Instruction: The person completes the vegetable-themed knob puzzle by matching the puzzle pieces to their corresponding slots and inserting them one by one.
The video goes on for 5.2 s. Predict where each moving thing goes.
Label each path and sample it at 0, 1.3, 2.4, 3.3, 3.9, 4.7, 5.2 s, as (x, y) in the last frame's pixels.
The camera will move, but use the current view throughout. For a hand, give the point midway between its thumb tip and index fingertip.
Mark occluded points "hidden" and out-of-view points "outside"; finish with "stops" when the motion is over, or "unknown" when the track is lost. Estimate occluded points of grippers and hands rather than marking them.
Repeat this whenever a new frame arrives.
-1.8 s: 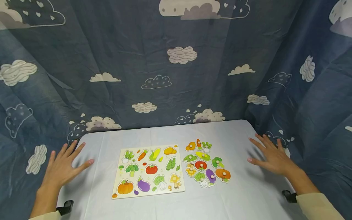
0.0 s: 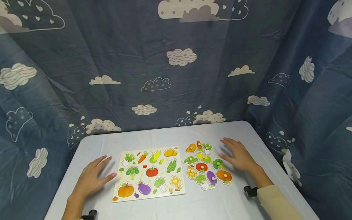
white radish puzzle piece: (207, 149) (207, 149) (201, 144) (174, 145) (157, 151) (136, 157) (128, 159)
left hand: (119, 165) (127, 173) stops
right hand: (224, 147) (211, 148) (207, 143) (180, 145) (164, 150) (143, 155) (136, 157)

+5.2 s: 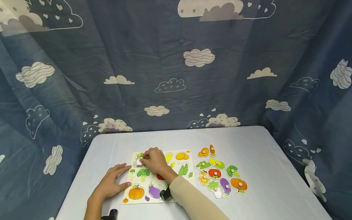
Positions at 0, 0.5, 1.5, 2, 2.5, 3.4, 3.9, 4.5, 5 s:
right hand: (147, 158) (144, 159) (144, 160) (151, 160) (166, 155) (195, 148) (209, 145) (216, 148) (217, 148)

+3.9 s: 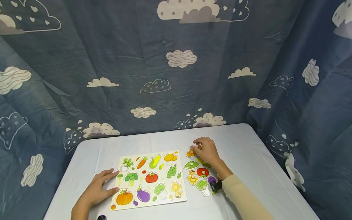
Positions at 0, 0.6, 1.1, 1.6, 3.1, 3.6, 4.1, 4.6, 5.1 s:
orange carrot puzzle piece: (199, 149) (199, 149) (199, 147) (198, 143) (156, 152) (147, 158) (141, 162) stops
right hand: (197, 145) (204, 147) (205, 147) (202, 144) (161, 150) (152, 155) (147, 159) stops

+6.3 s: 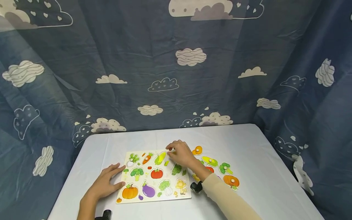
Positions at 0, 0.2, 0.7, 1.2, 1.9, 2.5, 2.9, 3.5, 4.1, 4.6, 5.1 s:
yellow corn puzzle piece: (210, 161) (210, 161) (210, 161) (210, 161) (210, 161) (210, 161) (210, 161) (210, 159) (199, 157) (184, 156) (174, 158)
right hand: (172, 150) (178, 150) (192, 150) (204, 151) (209, 156) (212, 160) (213, 160) (213, 157) (203, 155) (188, 155) (178, 155)

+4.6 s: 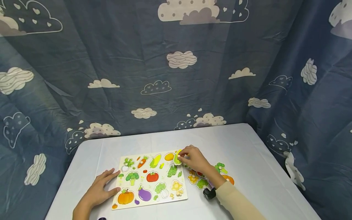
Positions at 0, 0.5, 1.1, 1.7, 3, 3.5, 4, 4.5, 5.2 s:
yellow corn puzzle piece: (178, 158) (168, 160) (159, 160) (154, 162) stops
right hand: (183, 157) (173, 157) (165, 158) (160, 160) (161, 158) (170, 153) (179, 152) (192, 150) (196, 152)

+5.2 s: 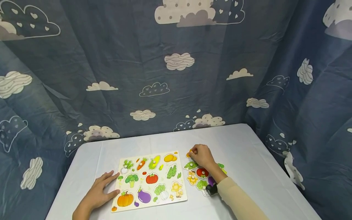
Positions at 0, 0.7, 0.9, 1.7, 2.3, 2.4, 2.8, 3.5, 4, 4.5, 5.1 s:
orange-yellow potato puzzle piece: (190, 153) (191, 151) (190, 149) (178, 150) (169, 157) stops
right hand: (195, 153) (196, 149) (195, 148) (183, 149) (175, 154) (174, 154) (174, 155) (174, 156) (178, 156) (192, 155) (210, 158)

